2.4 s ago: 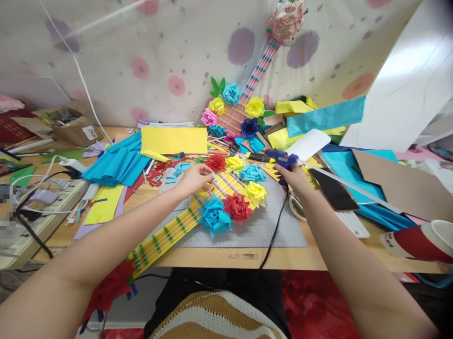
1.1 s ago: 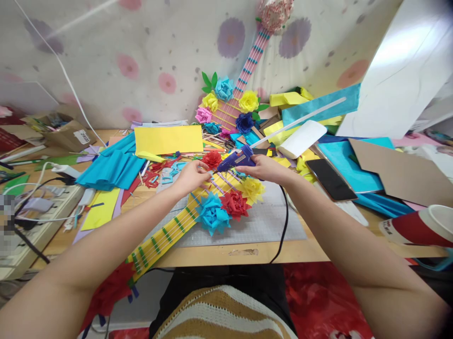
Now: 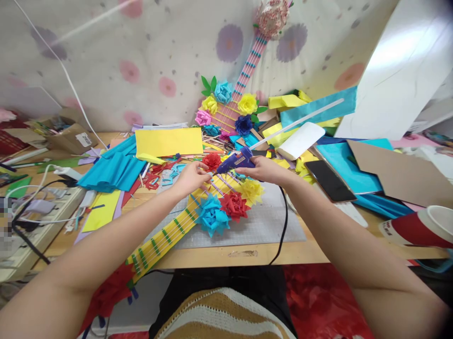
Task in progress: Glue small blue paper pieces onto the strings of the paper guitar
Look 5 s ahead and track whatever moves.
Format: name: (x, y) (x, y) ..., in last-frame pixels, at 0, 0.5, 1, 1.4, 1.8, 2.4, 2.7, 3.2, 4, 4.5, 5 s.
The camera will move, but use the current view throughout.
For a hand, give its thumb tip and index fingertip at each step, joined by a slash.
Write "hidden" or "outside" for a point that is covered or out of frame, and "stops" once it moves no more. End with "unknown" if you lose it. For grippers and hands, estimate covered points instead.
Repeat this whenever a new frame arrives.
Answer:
dark blue hot glue gun: (238, 161) (279, 147) (271, 166) stops
small blue paper piece: (210, 174) (199, 174) (190, 177) (185, 178) (186, 178) (200, 179) (207, 179) hidden hidden hidden hidden
left hand: (212, 176)/(208, 169) (203, 171)/(195, 168) (197, 180)/(193, 175) (190, 183)/(187, 176) (193, 187)/(193, 170) (199, 197)/(200, 167) (188, 178)/(188, 165) (196, 176)/(202, 178) (194, 176)/(197, 176) (193, 176)/(197, 176) (195, 181)/(196, 176)
right hand: (234, 170)/(242, 172) (269, 155)/(274, 162) (263, 173)/(271, 173) (275, 186)/(284, 186) (217, 177)/(225, 178) (198, 169)/(199, 168) (207, 172)/(209, 169) (208, 184)/(209, 178) (200, 184)/(198, 182) (200, 184)/(197, 180) (203, 183)/(199, 179)

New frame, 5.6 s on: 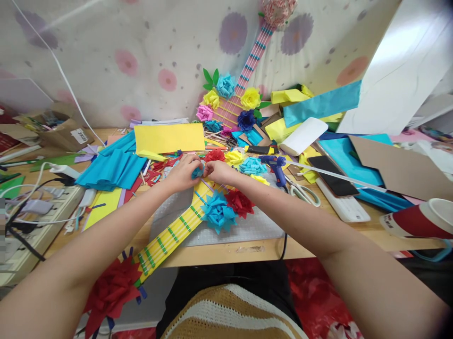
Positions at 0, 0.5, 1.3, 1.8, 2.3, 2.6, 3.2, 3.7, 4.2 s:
left hand: (197, 177)/(202, 171) (192, 177)/(198, 168) (199, 176)/(205, 166) (201, 177)/(206, 164) (192, 178)/(204, 165) (189, 179)/(200, 176) (179, 173)/(188, 174) (185, 174)/(193, 175) (193, 174)/(201, 176)
right hand: (210, 178)/(205, 177) (226, 170)/(218, 167) (234, 171)/(226, 168) (242, 172)/(235, 169) (237, 174)/(233, 171) (218, 176)/(218, 176) stops

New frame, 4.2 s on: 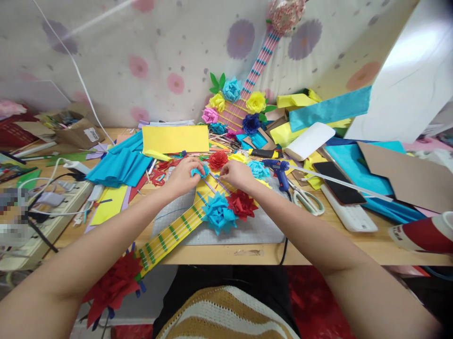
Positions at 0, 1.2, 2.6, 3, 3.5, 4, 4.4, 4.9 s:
dark blue hot glue gun: (279, 167) (279, 167) (279, 167) (279, 168) (285, 146) (240, 162) (236, 161) (235, 161)
left hand: (196, 175)/(203, 176) (204, 164)/(203, 168) (196, 162)/(193, 161) (204, 170)/(200, 167) (205, 171)/(204, 169) (206, 173)/(204, 171) stops
right hand: (220, 178)/(221, 177) (211, 177)/(213, 174) (285, 179)/(291, 186) (271, 172)/(278, 175) (277, 155)/(276, 160) (236, 171)/(240, 170) (232, 170)/(236, 169) (230, 170)/(235, 169)

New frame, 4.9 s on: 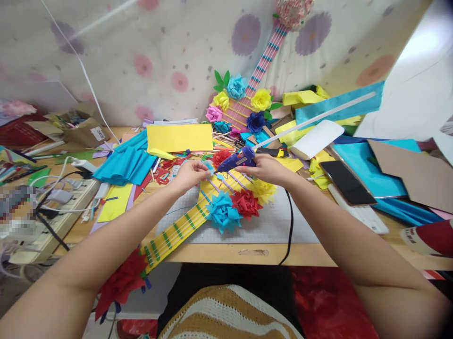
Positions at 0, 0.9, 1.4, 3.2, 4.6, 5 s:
dark blue hot glue gun: (239, 159) (237, 158) (237, 159) hidden (287, 170) (287, 170)
small blue paper piece: (212, 172) (211, 174) (211, 174) (196, 163) (209, 168) (209, 170)
left hand: (212, 174)/(209, 172) (213, 176)/(208, 174) (212, 175)/(208, 173) (200, 166)/(189, 156) (207, 180)/(216, 156) (209, 180)/(212, 161)

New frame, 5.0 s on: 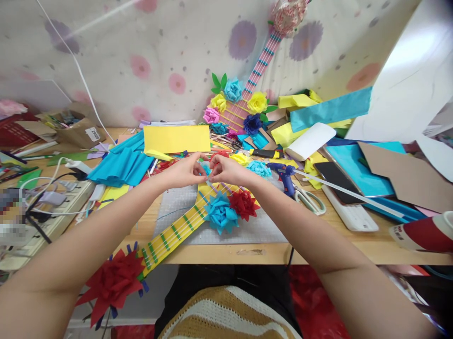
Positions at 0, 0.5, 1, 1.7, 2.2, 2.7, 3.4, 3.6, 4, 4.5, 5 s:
left hand: (207, 181)/(210, 162) (196, 186)/(195, 178) (191, 184)/(188, 183) (194, 182)/(190, 179) (197, 181)/(197, 178) (198, 177)/(199, 172) (200, 179)/(192, 172) (200, 179)/(192, 170) (205, 179)/(190, 168) (185, 164)/(176, 162) (166, 161)/(164, 162)
right hand: (210, 182)/(211, 169) (208, 177)/(205, 170) (206, 181)/(199, 184) (203, 181)/(199, 177) (204, 176)/(200, 176) (204, 176)/(201, 175) (205, 176)/(201, 175) (207, 176)/(201, 174) (216, 168)/(208, 166) (229, 168)/(225, 168) (218, 180)/(220, 178)

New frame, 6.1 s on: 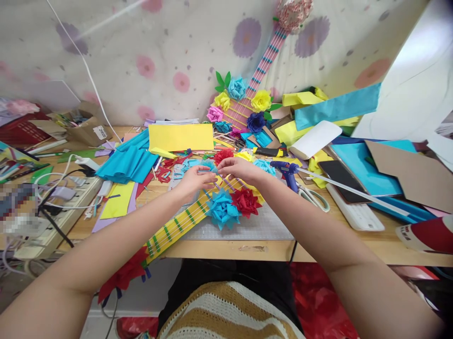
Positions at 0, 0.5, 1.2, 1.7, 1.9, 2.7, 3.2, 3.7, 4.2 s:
small blue paper piece: hidden (215, 175) (215, 174) (217, 176) (217, 177) hidden hidden (226, 172) (228, 174)
left hand: (217, 174)/(210, 170) (217, 175)/(208, 167) (216, 177)/(209, 166) (216, 175)/(209, 167) (216, 174)/(208, 166) (214, 178)/(214, 164) (213, 181)/(216, 169) (226, 172)/(223, 168) (226, 176)/(232, 176)
right hand: (219, 173)/(219, 172) (218, 179)/(219, 170) (214, 175)/(218, 168) (216, 175)/(220, 167) (216, 176)/(221, 168) (224, 172)/(229, 165) (228, 167)/(232, 163) (226, 167)/(230, 164) (230, 174)/(227, 168)

